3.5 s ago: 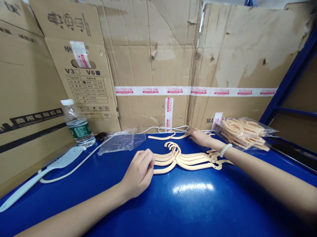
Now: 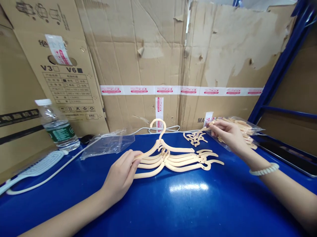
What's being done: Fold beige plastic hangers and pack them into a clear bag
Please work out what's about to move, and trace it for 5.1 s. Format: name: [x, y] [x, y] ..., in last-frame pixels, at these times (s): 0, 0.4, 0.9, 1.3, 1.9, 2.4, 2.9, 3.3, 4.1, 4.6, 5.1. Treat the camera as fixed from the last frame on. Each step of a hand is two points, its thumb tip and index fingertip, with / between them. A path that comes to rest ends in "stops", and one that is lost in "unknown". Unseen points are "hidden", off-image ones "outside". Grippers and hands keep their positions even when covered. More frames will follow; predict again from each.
beige plastic hanger: [160, 142] [160, 142] [160, 143] [161, 143] [162, 145] [162, 144] [164, 148] [164, 147] [165, 154] [165, 151] [158, 143]
beige hanger end piece: [203, 130] [195, 141] [194, 133] [197, 139] [195, 142] [194, 141] [195, 141] [196, 140] [195, 140] [199, 137] [199, 133]
right hand: [208, 127]/[207, 128] [196, 139]/[193, 140] [193, 146]/[193, 140] [193, 145]/[196, 146] [192, 149]/[195, 149] [192, 152]/[196, 151] [194, 155]/[197, 152] [194, 155]/[198, 151] [196, 157]/[200, 152] [196, 154]/[201, 149] [194, 141]/[192, 140]

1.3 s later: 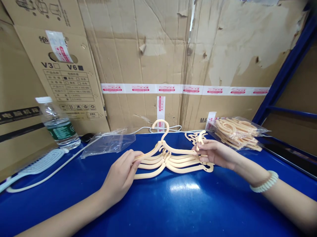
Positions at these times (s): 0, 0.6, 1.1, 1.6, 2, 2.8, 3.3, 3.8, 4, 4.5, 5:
beige plastic hanger: [162, 143] [163, 145] [164, 144] [165, 148] [165, 148] [166, 155] [166, 152] [159, 143] [164, 149] [166, 176] [165, 168]
beige hanger end piece: [200, 140] [197, 143] [197, 142] [198, 142] [199, 141] [198, 141] [202, 138] [203, 134] [211, 138] [213, 167] [211, 167]
left hand: [139, 160]/[144, 157] [140, 161]/[145, 158] [139, 161]/[145, 158] [140, 162]/[146, 158] [139, 162]/[145, 159] [139, 162]/[145, 161] [139, 163]/[146, 160] [142, 163]/[145, 159] [140, 165]/[141, 167] [141, 180]/[139, 185] [138, 171]/[138, 181]
right hand: [196, 146]/[199, 147] [195, 150]/[198, 150] [194, 153]/[198, 152] [196, 156]/[200, 153] [197, 156]/[201, 152] [198, 158]/[202, 154] [199, 155]/[205, 151] [197, 142]/[195, 141] [211, 133]/[209, 134] [216, 164]/[217, 164] [213, 163]/[216, 163]

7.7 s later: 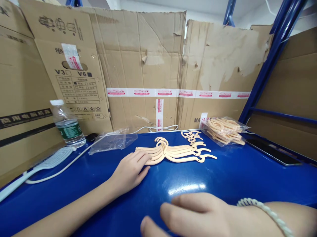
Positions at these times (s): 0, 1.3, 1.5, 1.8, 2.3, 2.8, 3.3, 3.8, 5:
beige plastic hanger: [165, 155] [165, 155] [165, 155] [165, 155] [165, 155] [165, 155] [165, 155] [165, 155] [166, 146]
beige hanger end piece: [203, 158] [203, 158] [203, 158] [203, 158] [203, 158] [203, 158] [203, 158] hidden [200, 146]
beige hanger end piece: hidden hidden hidden hidden hidden [180, 135] [178, 133] [165, 141] [131, 147]
left hand: [148, 164]/[151, 161] [146, 163]/[151, 151] [146, 163]/[150, 152] [145, 163]/[150, 152] [146, 163]/[150, 153] [146, 164]/[150, 153] [145, 163]/[149, 151] [150, 157]/[150, 146] [137, 144]/[135, 145]

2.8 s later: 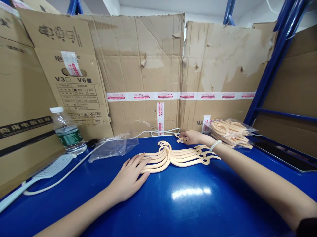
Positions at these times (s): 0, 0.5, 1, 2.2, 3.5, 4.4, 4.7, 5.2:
beige plastic hanger: [170, 161] [170, 161] [170, 161] [168, 151] [183, 150] [183, 152] [184, 154] [183, 156]
beige hanger end piece: [208, 159] [208, 159] hidden [204, 151] [221, 159] [218, 155] stops
beige hanger end piece: [182, 139] [180, 137] [166, 148] [130, 155] [135, 155] [136, 160] stops
left hand: [146, 172]/[151, 160] [146, 171]/[150, 158] [150, 167]/[150, 153] [137, 152]/[135, 153] [145, 157]/[141, 157] [149, 162]/[148, 163] [150, 162]/[148, 164] [150, 164]/[147, 167]
right hand: [184, 143]/[179, 138] [180, 135]/[181, 134] [172, 144]/[175, 142] [170, 153]/[171, 147] [182, 152]/[182, 152] [183, 154]/[182, 154] [183, 156]/[181, 156] [183, 158]/[181, 158]

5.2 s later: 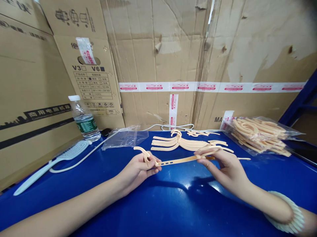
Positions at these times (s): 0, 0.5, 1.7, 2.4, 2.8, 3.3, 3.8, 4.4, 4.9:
beige plastic hanger: [200, 157] [197, 162] [202, 145] [189, 166] [189, 166] [187, 161] [186, 158] stops
beige hanger end piece: [243, 159] [243, 166] [258, 175] [238, 164] [242, 162] hidden hidden [233, 161] [233, 163]
beige hanger end piece: [146, 155] [143, 156] [149, 152] [137, 177] [137, 175] [139, 165] stops
left hand: [160, 160]/[157, 163] [160, 163]/[153, 163] [166, 172]/[168, 177] [177, 225]/[184, 201] [173, 224]/[182, 194] [172, 207]/[180, 187] [171, 209]/[181, 191] [170, 217]/[185, 201] [170, 216]/[186, 202]
right hand: [200, 159]/[197, 158] [197, 165]/[193, 163] [200, 146]/[202, 149] [192, 168]/[189, 168] [202, 170]/[199, 169] [209, 167]/[211, 167] [215, 159]/[211, 157] [246, 163]/[232, 158] [253, 161]/[243, 163]

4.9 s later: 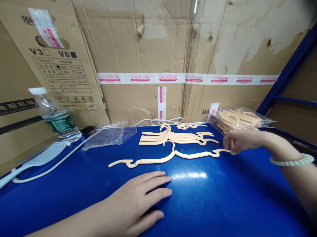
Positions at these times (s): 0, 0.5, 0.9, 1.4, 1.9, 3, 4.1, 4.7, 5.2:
beige plastic hanger: [167, 138] [167, 138] [167, 138] [167, 138] [167, 138] [167, 138] [167, 138] [169, 136] [174, 125]
beige hanger end piece: hidden hidden hidden hidden hidden [188, 126] [151, 152] [124, 151] [117, 144]
left hand: [158, 212]/[174, 195] [158, 211]/[174, 193] [157, 211]/[177, 188] [157, 213]/[177, 187] [158, 212]/[177, 188] [157, 215]/[179, 191] [157, 169]/[156, 169] [143, 153]/[142, 153] [136, 145]/[135, 146]
right hand: [235, 149]/[226, 152] [224, 133]/[220, 137] [227, 128]/[227, 133] [216, 125]/[213, 131] [204, 128]/[197, 129] [196, 124]/[195, 128] [187, 142]/[177, 138] [187, 142]/[188, 144] [191, 135]/[189, 133]

